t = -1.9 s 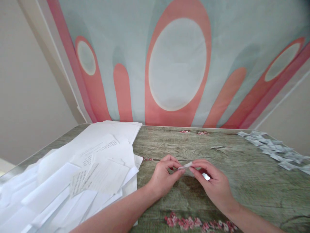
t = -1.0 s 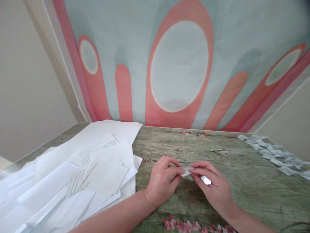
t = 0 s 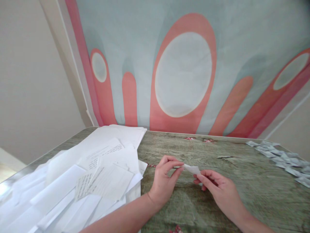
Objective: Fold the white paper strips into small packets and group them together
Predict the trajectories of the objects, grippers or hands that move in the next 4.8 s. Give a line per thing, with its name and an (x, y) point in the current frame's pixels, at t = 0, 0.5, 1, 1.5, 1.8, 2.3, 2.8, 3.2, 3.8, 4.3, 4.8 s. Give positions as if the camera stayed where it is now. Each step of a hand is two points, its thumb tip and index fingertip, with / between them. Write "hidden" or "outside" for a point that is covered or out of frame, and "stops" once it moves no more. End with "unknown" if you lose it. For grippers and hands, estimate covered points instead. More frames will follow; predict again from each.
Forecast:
left hand: (182, 169)/(185, 166) (183, 172)/(186, 171) (184, 172)/(185, 172) (185, 171)/(187, 173) (186, 173)/(187, 174) (188, 175)/(187, 169) (189, 176)/(187, 179) (188, 176)/(187, 178) stops
right hand: (199, 176)/(196, 178) (200, 176)/(198, 177) (202, 176)/(200, 175) (203, 176)/(202, 176) (203, 175)/(204, 173) (203, 175)/(205, 169) (200, 175)/(202, 171) (199, 176)/(198, 175) (204, 177)/(197, 179) (200, 175)/(194, 178) (198, 178)/(198, 184)

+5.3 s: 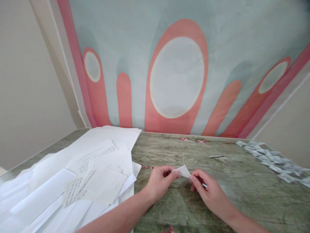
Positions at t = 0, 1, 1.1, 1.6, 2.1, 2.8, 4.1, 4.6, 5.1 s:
small folded white paper: (183, 172) (183, 171) (183, 171) (184, 171) (183, 172) (184, 172) (182, 169) (182, 172) (183, 179)
left hand: (180, 173)/(181, 177) (173, 163)/(180, 174) (174, 164)/(181, 178) (177, 170)/(180, 181) (174, 170)/(176, 181) (176, 171)/(177, 183) (175, 169)/(176, 179) (178, 178)/(182, 165) (179, 187)/(185, 170)

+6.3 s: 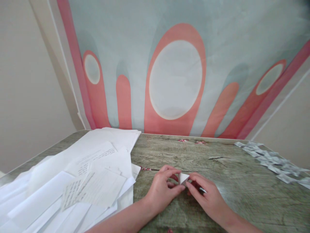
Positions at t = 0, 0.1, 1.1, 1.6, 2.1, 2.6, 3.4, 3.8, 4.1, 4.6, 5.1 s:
small folded white paper: (184, 178) (183, 178) (179, 185) (180, 186) (181, 185) stops
left hand: (183, 188)/(183, 174) (182, 187)/(184, 175) (176, 186)/(181, 184) (180, 190)/(183, 180) (186, 200)/(182, 179) (186, 202)/(182, 182) (185, 203)/(182, 182) (185, 203)/(183, 184) (182, 203)/(183, 186) (182, 206)/(183, 189) (178, 188)/(176, 191)
right hand: (188, 184)/(185, 185) (189, 184)/(183, 181) (190, 188)/(178, 183) (188, 188)/(179, 185) (193, 188)/(181, 185) (189, 187)/(181, 185) (185, 184)/(176, 177) (190, 187)/(182, 184) stops

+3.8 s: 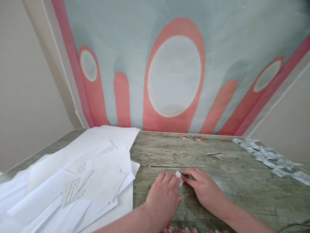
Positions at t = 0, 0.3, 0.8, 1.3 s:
left hand: (184, 198)/(181, 179) (181, 198)/(181, 182) (180, 201)/(182, 184) (177, 184)/(175, 186)

